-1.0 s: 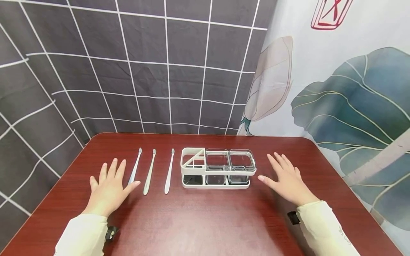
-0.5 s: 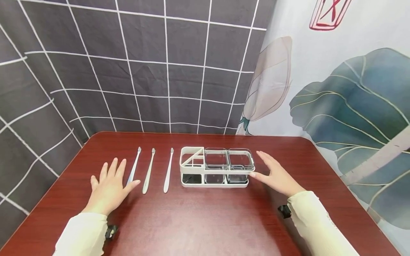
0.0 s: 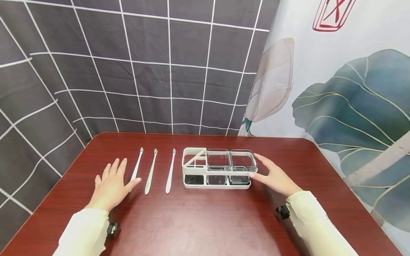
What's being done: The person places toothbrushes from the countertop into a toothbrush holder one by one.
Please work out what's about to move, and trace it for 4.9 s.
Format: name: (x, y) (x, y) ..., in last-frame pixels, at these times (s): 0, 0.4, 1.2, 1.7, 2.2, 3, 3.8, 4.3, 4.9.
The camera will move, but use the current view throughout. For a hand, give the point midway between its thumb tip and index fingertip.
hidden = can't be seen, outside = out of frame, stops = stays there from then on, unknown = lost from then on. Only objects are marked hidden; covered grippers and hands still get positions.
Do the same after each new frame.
light blue toothbrush: (136, 169) (136, 169) (136, 169) (136, 169) (136, 169) (136, 170) (133, 166) (131, 158) (135, 149)
left hand: (134, 169) (133, 160) (131, 153) (135, 153) (139, 156) (140, 160) (138, 158) (136, 146) (136, 136)

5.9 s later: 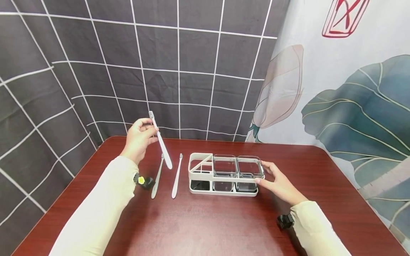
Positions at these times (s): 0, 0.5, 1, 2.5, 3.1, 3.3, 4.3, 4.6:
light blue toothbrush: (161, 140) (180, 139) (195, 138) (206, 155) (208, 162) (208, 162) (205, 164) (203, 163)
left hand: (157, 126) (177, 123) (192, 122) (208, 146) (211, 154) stops

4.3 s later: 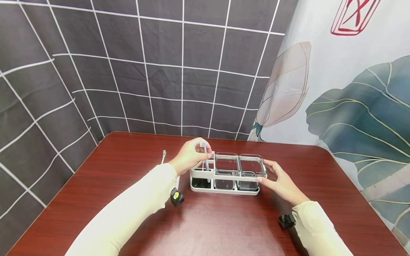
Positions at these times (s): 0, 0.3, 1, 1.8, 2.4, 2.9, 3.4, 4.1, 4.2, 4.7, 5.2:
pale green toothbrush: (164, 155) (164, 155) (164, 155) (164, 155) (164, 155) (164, 155) (164, 155) (164, 155) (164, 155) (159, 173) (159, 173)
left hand: (213, 153) (212, 153) (189, 141) (168, 145) (160, 146) (161, 149) (162, 152) (163, 158) (164, 158) (165, 162) (165, 163)

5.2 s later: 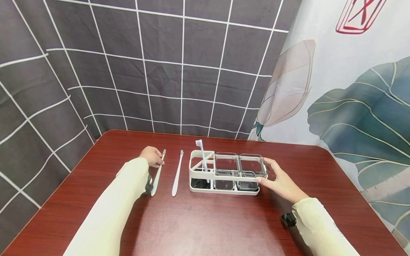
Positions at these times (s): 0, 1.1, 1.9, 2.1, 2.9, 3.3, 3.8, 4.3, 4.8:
pale green toothbrush: (158, 173) (158, 171) (155, 165) (156, 163) (166, 155) (176, 150) (182, 144) (189, 145) (199, 152)
left hand: (164, 163) (163, 160) (157, 149) (157, 147) (167, 137) (172, 132) (174, 130) (181, 133) (194, 140)

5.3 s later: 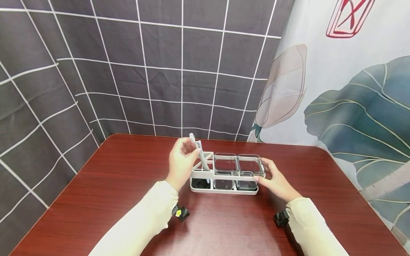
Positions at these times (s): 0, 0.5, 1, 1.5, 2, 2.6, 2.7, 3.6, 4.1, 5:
left hand: (199, 146) (201, 152) (203, 157) (204, 157) (206, 159) (200, 157) (196, 155) (178, 143) (174, 145) (178, 152)

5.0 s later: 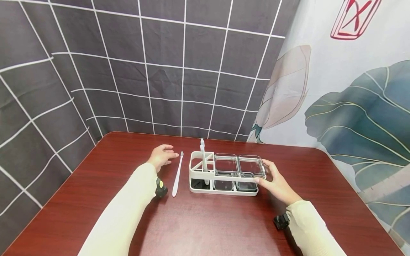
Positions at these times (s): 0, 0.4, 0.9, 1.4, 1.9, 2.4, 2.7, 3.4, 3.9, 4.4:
left hand: (177, 152) (179, 155) (181, 160) (181, 163) (180, 164) (180, 163) (180, 163) (179, 159) (175, 156) (171, 148)

